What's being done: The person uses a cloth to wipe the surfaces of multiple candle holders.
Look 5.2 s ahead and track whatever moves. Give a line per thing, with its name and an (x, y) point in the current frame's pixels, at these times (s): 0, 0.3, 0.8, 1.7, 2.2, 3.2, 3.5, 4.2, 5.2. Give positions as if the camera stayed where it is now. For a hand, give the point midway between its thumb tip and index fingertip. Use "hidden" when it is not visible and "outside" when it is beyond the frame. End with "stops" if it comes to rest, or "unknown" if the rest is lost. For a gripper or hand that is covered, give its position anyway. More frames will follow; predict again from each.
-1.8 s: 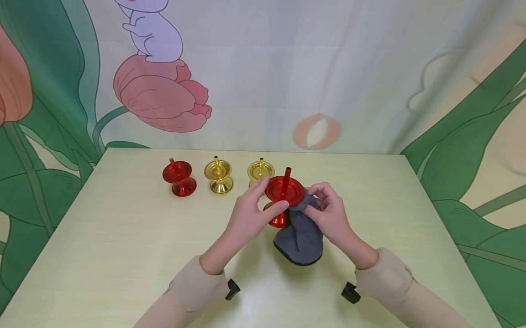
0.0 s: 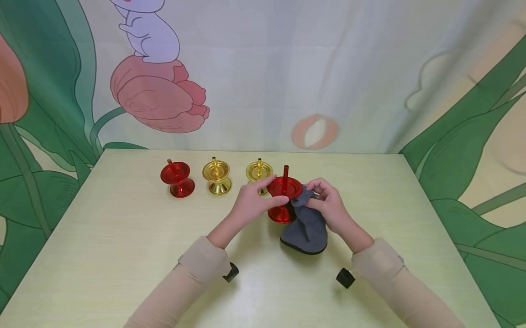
red metal candle holder: (284, 196) (285, 203) (285, 193) (285, 196) (286, 193) (291, 195) (291, 194) (295, 194) (299, 184)
dark gray cloth: (306, 224) (309, 228) (306, 220) (306, 224) (307, 223) (351, 208) (400, 201) (372, 203) (365, 200)
left hand: (282, 184) (281, 186) (280, 182) (277, 180) (283, 183) (288, 180) (287, 178) (292, 180) (298, 176)
right hand: (303, 193) (303, 195) (302, 192) (304, 191) (303, 192) (356, 185) (398, 177) (359, 178) (344, 178)

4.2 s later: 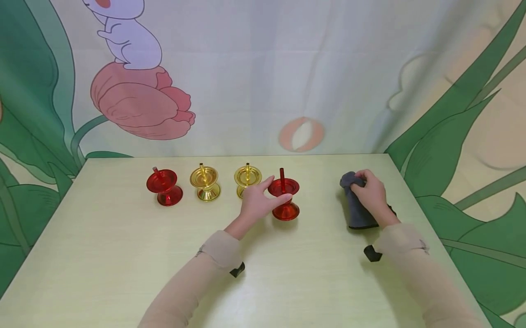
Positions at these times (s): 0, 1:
red metal candle holder: (284, 197) (288, 186)
right hand: (347, 178) (333, 179)

